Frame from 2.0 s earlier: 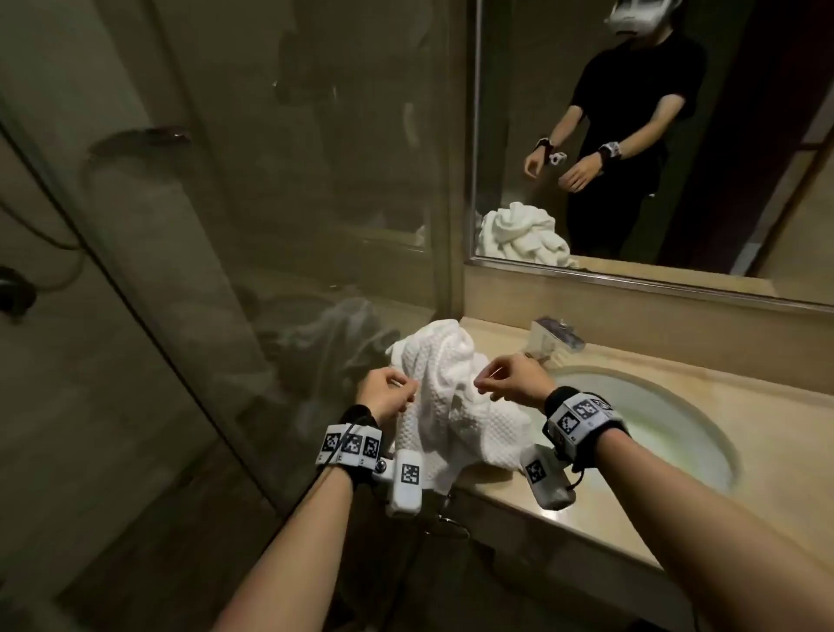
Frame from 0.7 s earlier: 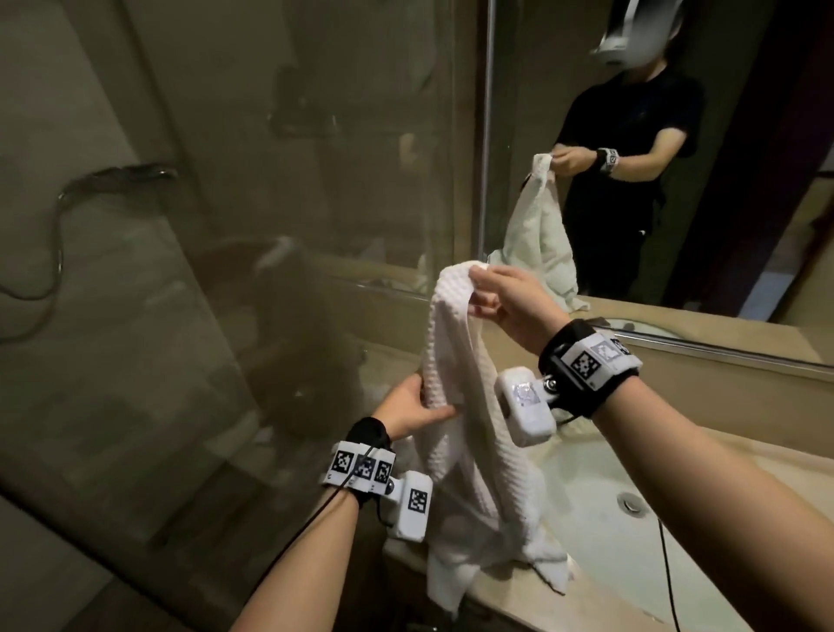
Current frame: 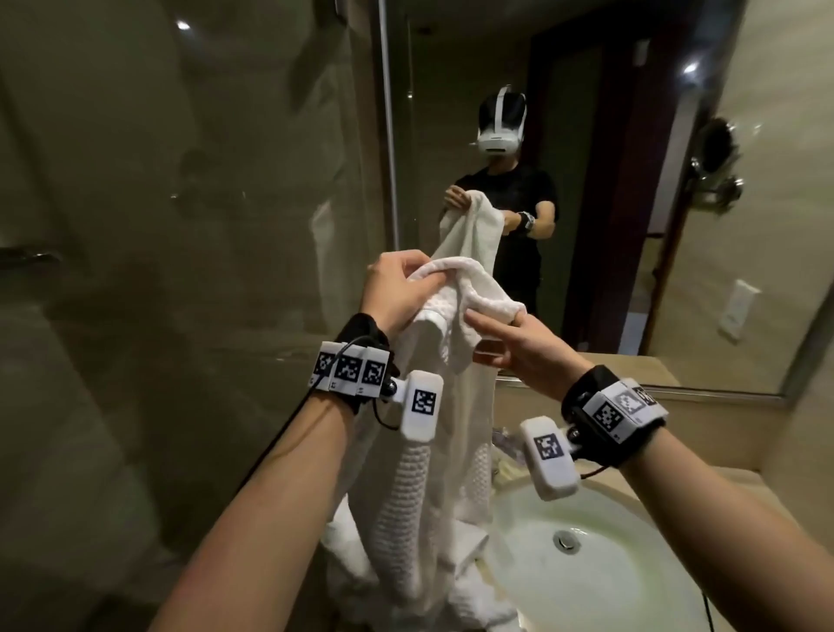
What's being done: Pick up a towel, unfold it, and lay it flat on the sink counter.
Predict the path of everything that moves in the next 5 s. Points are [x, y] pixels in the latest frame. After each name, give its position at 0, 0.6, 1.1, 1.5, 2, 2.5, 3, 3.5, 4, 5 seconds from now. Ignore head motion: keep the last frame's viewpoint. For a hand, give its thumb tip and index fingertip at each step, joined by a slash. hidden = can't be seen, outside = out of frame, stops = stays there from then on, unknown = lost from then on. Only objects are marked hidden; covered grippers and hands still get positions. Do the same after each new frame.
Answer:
white waffle-textured towel: [430, 437] [547, 513] [703, 494] outside outside hidden outside outside outside [693, 589]
left hand: [447, 274]/[443, 281] [565, 426]/[549, 399] [619, 434]/[612, 423] [667, 325]/[690, 316] [751, 361]/[762, 368] outside [810, 547]/[762, 525] [664, 461]/[667, 460] [643, 453]/[638, 459] [601, 498]/[587, 488]
right hand: [466, 317]/[457, 308] [599, 338]/[585, 329] [788, 312]/[749, 305] outside outside unknown

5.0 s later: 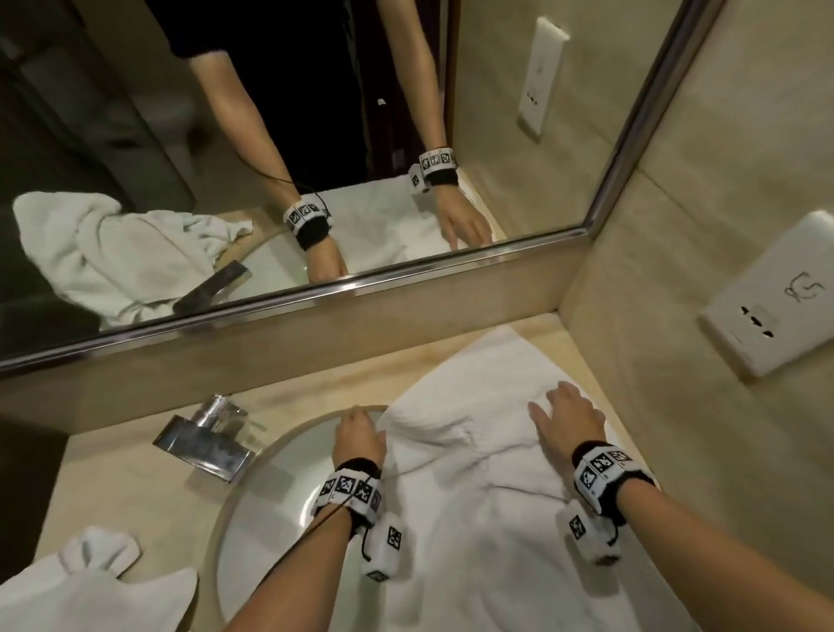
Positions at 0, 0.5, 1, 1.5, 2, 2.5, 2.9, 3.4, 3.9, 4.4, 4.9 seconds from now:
white waffle-textured towel: [485, 508] [488, 508] [498, 511] [492, 512] [495, 498] [492, 492] [493, 490] [485, 500] stops
left hand: [382, 432]/[366, 420] [392, 433]/[376, 422] [403, 428]/[387, 421] [367, 359]/[369, 360] [399, 403]/[396, 378] [375, 404]/[369, 381] [374, 404]/[369, 379] [369, 402]/[356, 374] [372, 400]/[352, 379] [368, 391]/[350, 371] [400, 457]/[384, 443]
right hand: [534, 405]/[549, 390] [522, 376]/[540, 375] [559, 356]/[564, 353] [588, 342]/[587, 346] [527, 405]/[541, 372] [541, 356]/[553, 333] [570, 339]/[560, 337] [519, 375]/[533, 344] [513, 384]/[534, 355] [512, 371]/[534, 348] [560, 453]/[569, 425]

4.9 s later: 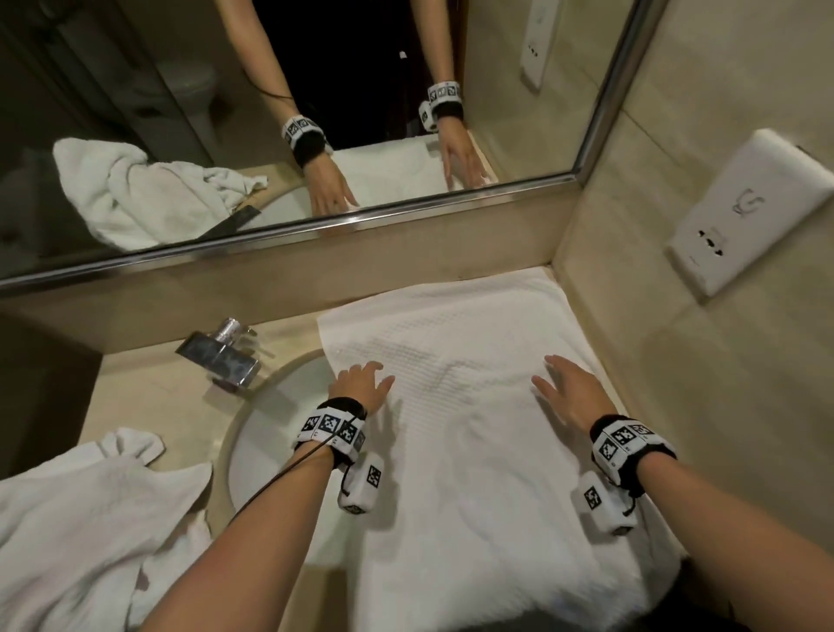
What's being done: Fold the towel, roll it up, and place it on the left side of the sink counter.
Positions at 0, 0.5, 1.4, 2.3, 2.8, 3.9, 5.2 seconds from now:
white waffle-textured towel: [476, 443] [476, 443] [478, 442] [472, 442] [475, 442] [473, 425] [473, 425]
left hand: [391, 377]/[378, 368] [394, 586]/[370, 582] outside outside [355, 625]/[345, 622] [370, 373]/[363, 363] [369, 338]/[347, 322]
right hand: [535, 379]/[548, 358] [640, 553]/[640, 530] [689, 614]/[687, 598] [639, 532]/[663, 507] [630, 547]/[667, 506] [542, 370]/[569, 345] [511, 307]/[529, 281]

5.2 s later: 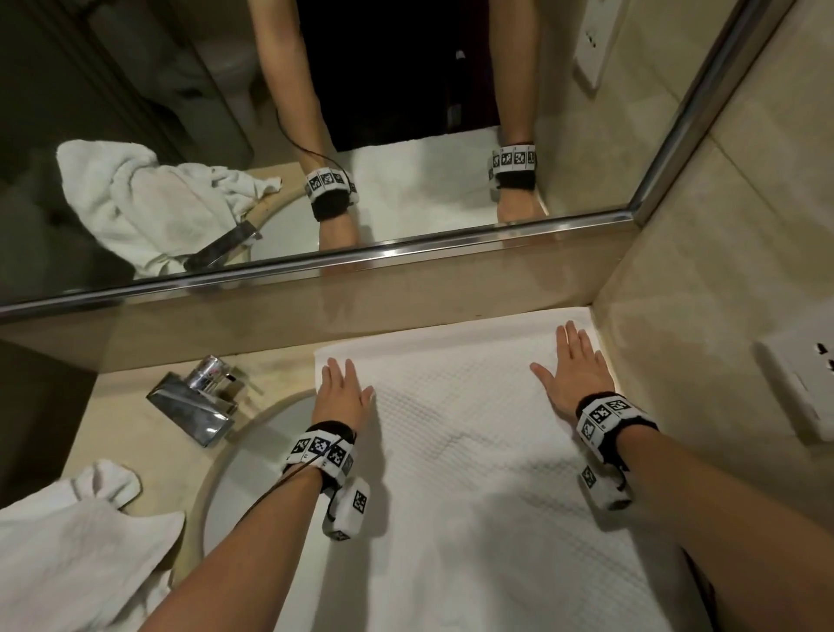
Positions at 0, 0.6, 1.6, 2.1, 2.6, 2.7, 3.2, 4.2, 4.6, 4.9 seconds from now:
white waffle-textured towel: [485, 476] [485, 476] [485, 476] [478, 500] [470, 500] [466, 497] [469, 492] [481, 517] [501, 520] [493, 509]
left hand: [366, 386]/[345, 362] [346, 362]/[332, 346] outside outside outside outside outside outside outside outside
right hand: [537, 363]/[563, 330] [535, 364]/[565, 338] outside outside outside outside outside outside outside outside

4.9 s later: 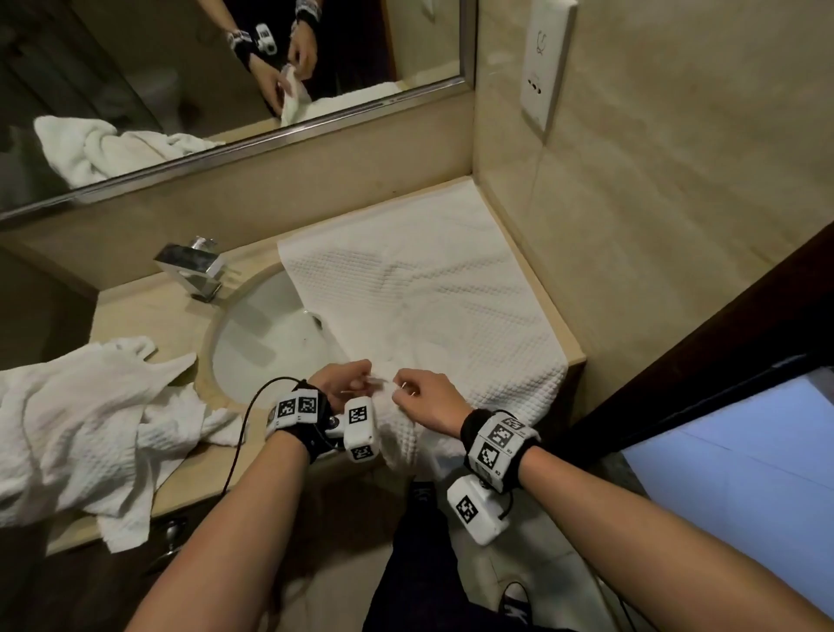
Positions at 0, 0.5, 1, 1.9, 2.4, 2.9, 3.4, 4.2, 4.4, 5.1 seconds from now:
white waffle-textured towel: [427, 315] [448, 300] [445, 295] [428, 280] [467, 283] [448, 284] [435, 286] [447, 311] [462, 330] [453, 321]
left hand: [369, 377]/[363, 380] [395, 298]/[399, 307] [468, 263]/[464, 272] [331, 224]/[337, 241] [443, 195]/[441, 200] [385, 224]/[379, 226] [391, 233]/[390, 235] [446, 331]/[434, 300] [446, 338]/[435, 300] [447, 377]/[433, 390]
right hand: [397, 393]/[396, 397] [454, 390]/[464, 374] [533, 366]/[540, 372] [419, 275]/[423, 278] [525, 282]/[534, 289] [503, 292]/[515, 296] [489, 338]/[512, 334] [517, 397]/[535, 396] [561, 368]/[573, 364] [531, 382]/[571, 363]

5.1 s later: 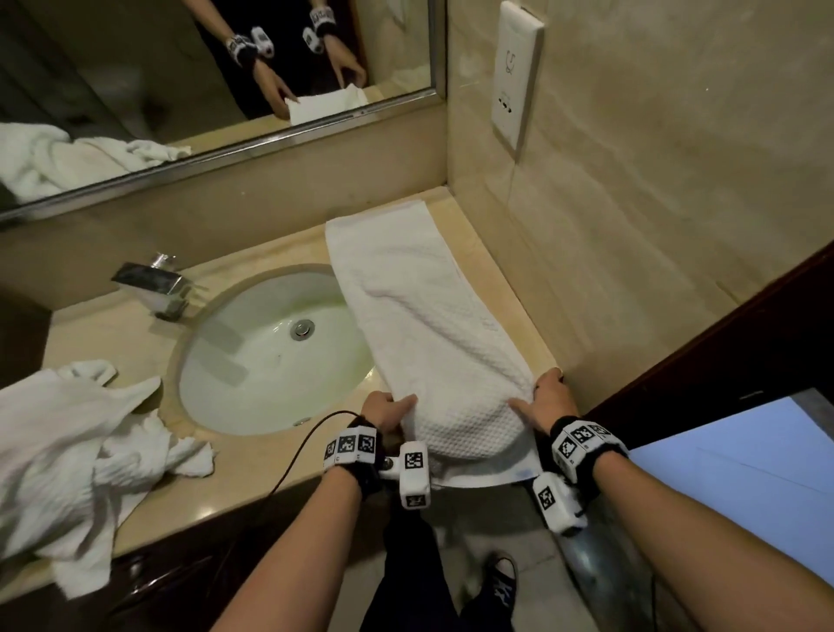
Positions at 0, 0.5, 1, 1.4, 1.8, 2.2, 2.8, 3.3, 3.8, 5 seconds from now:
white waffle-textured towel: [430, 339] [425, 343] [421, 342] [422, 335] [421, 332] [422, 329] [423, 331] [422, 320] [415, 305] [408, 294]
left hand: [424, 398]/[410, 410] [396, 414]/[385, 417] [386, 408]/[378, 411] [389, 392]/[374, 397] [384, 370]/[366, 369] [379, 323]/[363, 328] [365, 300]/[357, 306] [361, 286]/[353, 288] [347, 268]/[343, 266] [329, 224]/[330, 220]
right hand: [509, 400]/[548, 380] [492, 384]/[507, 369] [486, 346]/[494, 350] [478, 324]/[490, 330] [482, 300]/[488, 309] [454, 277]/[465, 283] [448, 253]/[462, 258] [437, 221]/[444, 229] [430, 200]/[435, 199] [416, 196]/[424, 199]

